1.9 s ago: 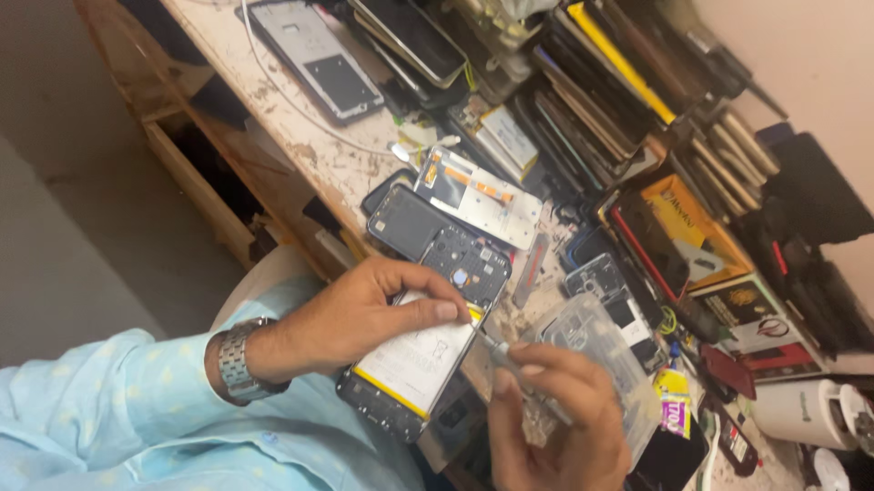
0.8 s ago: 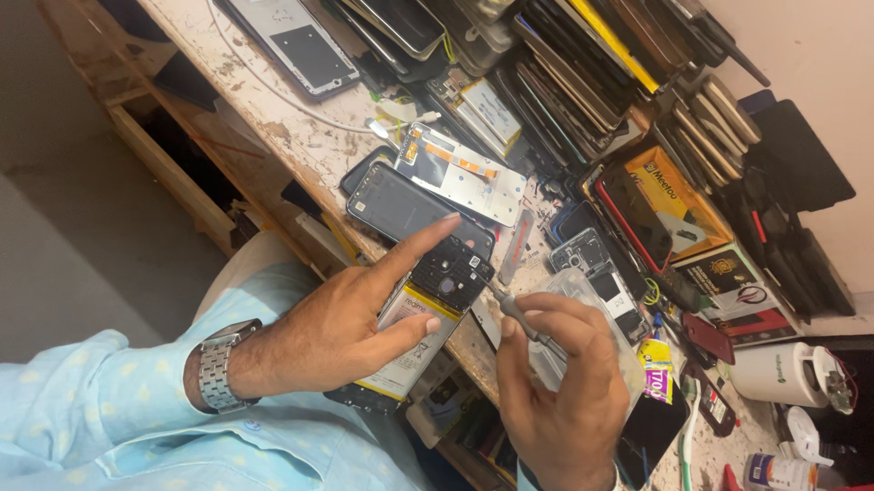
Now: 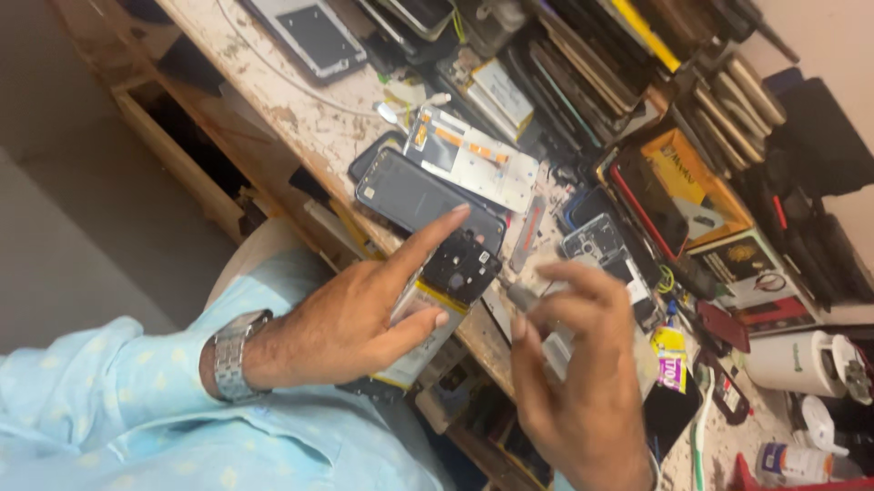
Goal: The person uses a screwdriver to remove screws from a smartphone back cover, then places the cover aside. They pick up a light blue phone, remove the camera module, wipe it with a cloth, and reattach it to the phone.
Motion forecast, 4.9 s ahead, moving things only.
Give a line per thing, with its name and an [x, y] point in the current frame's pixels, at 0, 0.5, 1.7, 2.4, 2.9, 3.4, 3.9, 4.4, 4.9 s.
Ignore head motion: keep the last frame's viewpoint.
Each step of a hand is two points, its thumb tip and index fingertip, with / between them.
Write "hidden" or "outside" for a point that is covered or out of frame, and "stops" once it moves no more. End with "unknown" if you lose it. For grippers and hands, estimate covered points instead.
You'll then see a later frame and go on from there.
smartphone body with yellow-edged battery: [423, 314] [416, 321] [377, 290] [407, 292] [417, 291] [425, 299] [473, 361] [487, 378] [486, 377]
small silver screwdriver: [533, 307] [527, 301] [522, 265] [522, 292] [515, 313] [519, 327] [591, 387] [598, 398] [613, 398]
left hand: [435, 316]/[459, 194] [429, 319]/[449, 203] [394, 279]/[403, 181] [431, 268]/[453, 251] [439, 268]/[445, 269] [442, 277]/[449, 278] [476, 360]/[519, 255] [483, 377]/[532, 280] [489, 380]/[535, 276]
right hand: [516, 321]/[544, 316] [517, 306]/[536, 287] [498, 260]/[533, 244] [507, 292]/[564, 282] [495, 313]/[551, 303] [493, 325]/[545, 319] [560, 376]/[621, 387] [569, 392]/[615, 395] [576, 390]/[625, 380]

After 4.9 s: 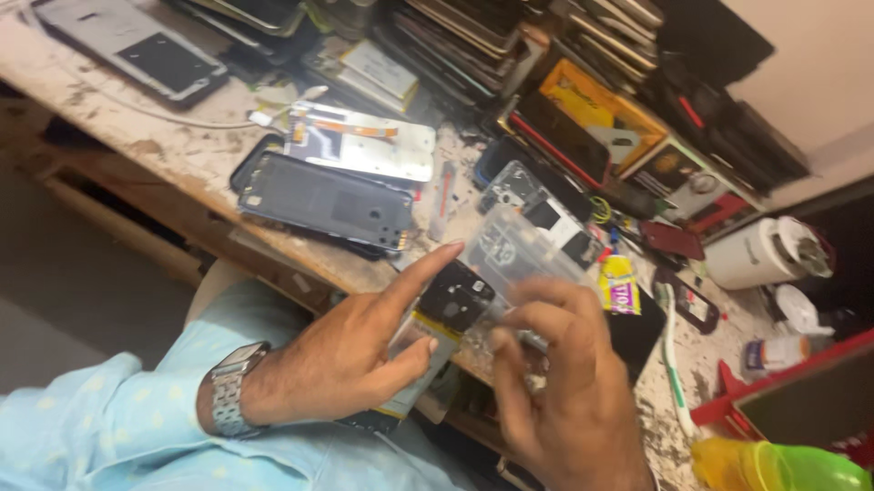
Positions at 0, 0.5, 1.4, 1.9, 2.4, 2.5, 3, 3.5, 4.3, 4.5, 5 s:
smartphone body with yellow-edged battery: [421, 348] [400, 338] [373, 337] [284, 265] [231, 244] [238, 245] [217, 260] [188, 250] [270, 299] [300, 301] [335, 290]
light blue phone back cover: [326, 202] [326, 202] [326, 202] [326, 202] [326, 202] [326, 202] [329, 207] [327, 198] [340, 226] [372, 202] [440, 204]
small silver screwdriver: [526, 331] [504, 283] [459, 271] [485, 202] [458, 211] [449, 200] hidden hidden hidden hidden hidden
left hand: [424, 350]/[446, 236] [404, 340]/[424, 225] [380, 332]/[398, 212] [292, 251]/[253, 148] [230, 227]/[172, 134] [237, 229]/[180, 137] [201, 224]/[252, 149] [168, 214]/[191, 134] [297, 238]/[319, 237] [311, 228]/[337, 223] [345, 244]/[359, 212]
right hand: [494, 334]/[530, 309] [494, 276]/[523, 240] [440, 268]/[458, 213] [480, 179]/[480, 172] [458, 222]/[458, 214] [445, 199]/[451, 192] [390, 266]/[394, 174] [397, 261]/[399, 175] [422, 284]/[432, 169] [456, 259]/[552, 195] [454, 239]/[464, 215]

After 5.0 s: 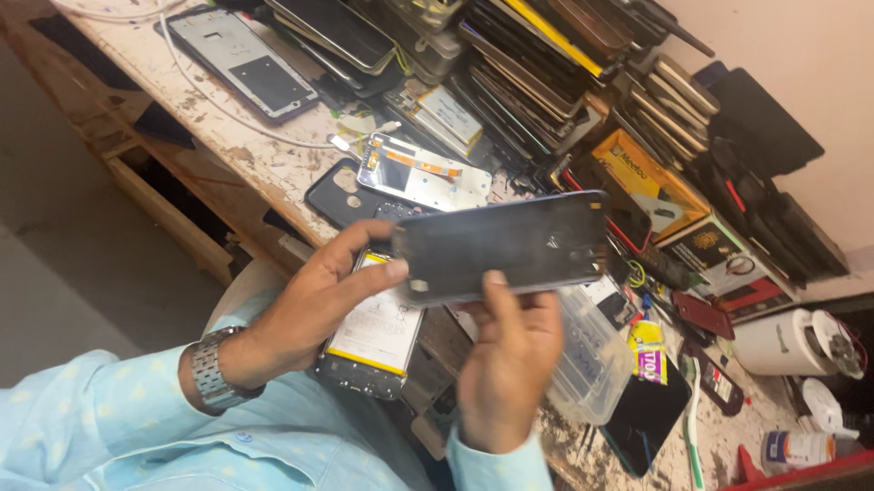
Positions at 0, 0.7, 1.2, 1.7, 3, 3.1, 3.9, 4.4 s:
smartphone body with yellow-edged battery: [378, 311] [338, 251] [392, 247] [407, 236] [400, 246] [400, 246] [363, 240] [370, 254]
light blue phone back cover: [500, 248] [542, 276] [506, 260] [406, 245] [383, 239] [384, 240] [346, 234] [350, 250]
left hand: [397, 269]/[411, 241] [304, 194]/[383, 197] [353, 198]/[405, 214] [381, 215]/[413, 206] [359, 189]/[407, 203] [356, 187]/[406, 200] [361, 221]/[390, 160] [362, 245]/[400, 185]
right hand: [499, 281]/[511, 260] [610, 296]/[552, 243] [561, 277]/[528, 240] [412, 297]/[446, 241] [410, 336]/[445, 270] [413, 328]/[440, 273] [448, 305]/[432, 296] [443, 304]/[438, 297]

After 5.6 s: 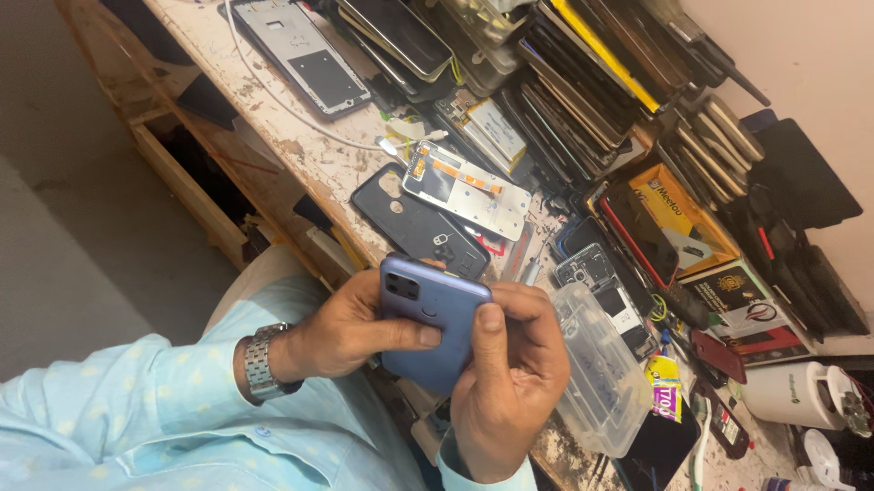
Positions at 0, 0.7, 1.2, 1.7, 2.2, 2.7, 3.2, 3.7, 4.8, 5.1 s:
smartphone body with yellow-edged battery: [432, 325] [458, 333] [450, 334] [454, 329] [431, 304] [378, 304] [359, 302] [422, 323] [430, 333] [438, 330]
light blue phone back cover: [432, 325] [458, 333] [450, 334] [454, 329] [431, 304] [378, 304] [359, 302] [422, 323] [430, 333] [438, 330]
left hand: [426, 334]/[451, 281] [458, 334]/[475, 299] [451, 264]/[482, 293] [446, 282]/[463, 315] [409, 234]/[438, 264] [359, 263]/[391, 253] [343, 263]/[375, 264] [394, 327]/[410, 307] [387, 336]/[400, 318] [375, 338]/[396, 301]
right hand: [489, 308]/[483, 301] [540, 319]/[524, 308] [531, 319]/[514, 311] [563, 302]/[536, 294] [494, 289]/[485, 281] [431, 293]/[420, 288] [465, 288]/[466, 270] [489, 326]/[492, 307] [488, 338]/[499, 328] [507, 339]/[515, 330]

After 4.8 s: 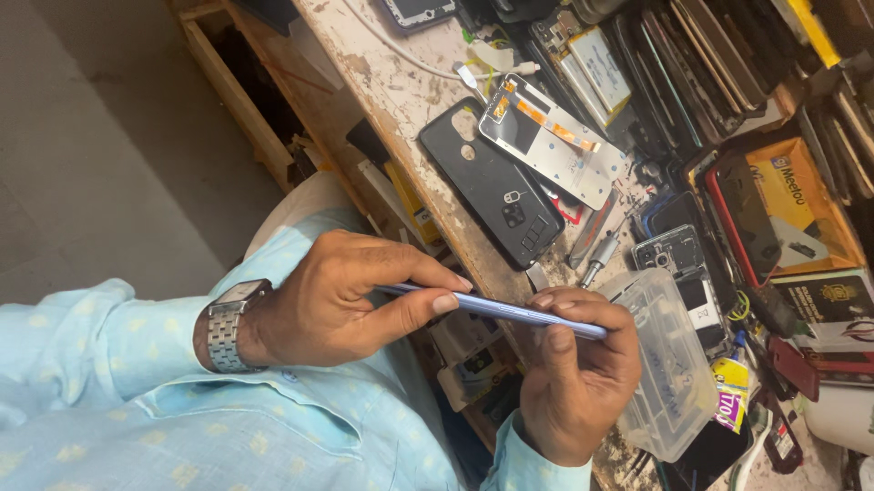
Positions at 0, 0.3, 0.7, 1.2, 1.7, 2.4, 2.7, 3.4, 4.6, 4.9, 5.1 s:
smartphone body with yellow-edged battery: [489, 310] [500, 309] [519, 313] [467, 311] [455, 310] [454, 334] [448, 337] [445, 332] [442, 322] [449, 312] [418, 303]
light blue phone back cover: [489, 310] [500, 309] [519, 313] [491, 296] [468, 282] [456, 313] [451, 318] [449, 305] [453, 288] [456, 293] [426, 271]
left hand: [443, 309]/[459, 289] [431, 312]/[459, 271] [408, 277]/[442, 258] [420, 232]/[452, 209] [433, 280]/[451, 254] [432, 330]/[453, 304] [432, 332]/[449, 312] [424, 298]/[438, 282] [445, 333]/[469, 301] [436, 329]/[459, 299] [411, 310]/[434, 281]
right hand: [553, 324]/[566, 314] [575, 329]/[584, 319] [585, 346]/[596, 338] [471, 379]/[563, 346] [506, 344]/[527, 323] [475, 350]/[492, 325] [468, 351]/[484, 329] [468, 345]/[486, 325] [506, 313]/[525, 278] [496, 316]/[513, 291] [544, 285]/[551, 266]

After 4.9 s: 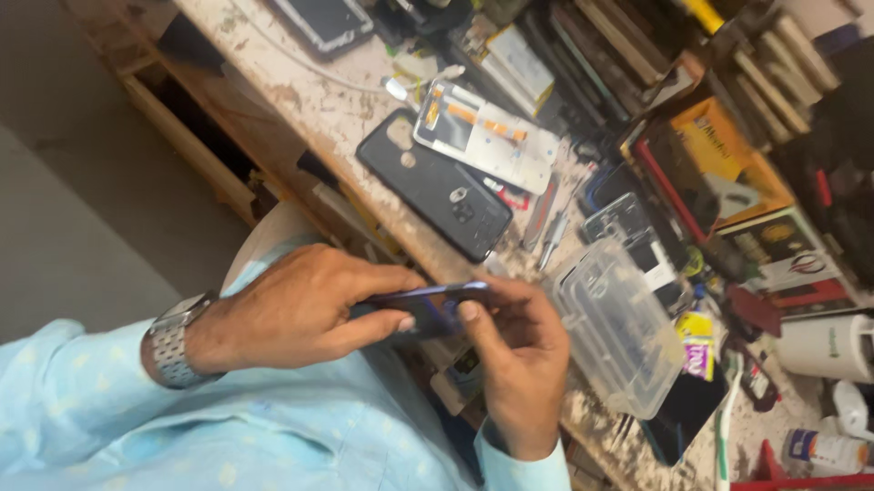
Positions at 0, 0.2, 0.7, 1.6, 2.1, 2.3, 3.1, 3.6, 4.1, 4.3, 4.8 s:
smartphone body with yellow-edged battery: [417, 311] [386, 307] [379, 291] [403, 307] [402, 311] [404, 311] [405, 312] [393, 316] [337, 280] [336, 261] [346, 296]
light blue phone back cover: [421, 292] [389, 276] [381, 269] [406, 293] [407, 295] [409, 294] [409, 294] [396, 295] [342, 282] [336, 261] [346, 296]
small black camera lens cover: [462, 211] [462, 211] [462, 211] [462, 211] [462, 211] [462, 211] [462, 211] [462, 211] [462, 211] [461, 210] [491, 242]
small black SIM tray: [486, 229] [486, 229] hidden hidden hidden hidden [445, 292] hidden hidden hidden hidden
left hand: [404, 328]/[424, 297] [379, 316]/[399, 284] [369, 301]/[390, 267] [375, 315]/[403, 290] [372, 317]/[400, 298] [375, 316]/[401, 297] [386, 319]/[415, 292] [370, 323]/[395, 301] [332, 230]/[378, 241] [348, 224]/[365, 290] [331, 248]/[415, 280]
right hand: [463, 308]/[477, 281] [503, 270]/[506, 251] [486, 243]/[508, 217] [507, 236]/[512, 212] [480, 226]/[496, 216] [485, 213]/[493, 194] [455, 298]/[469, 284] [473, 250]/[479, 239] [473, 220]/[489, 209] [474, 218]/[489, 207] [498, 256]/[501, 219]

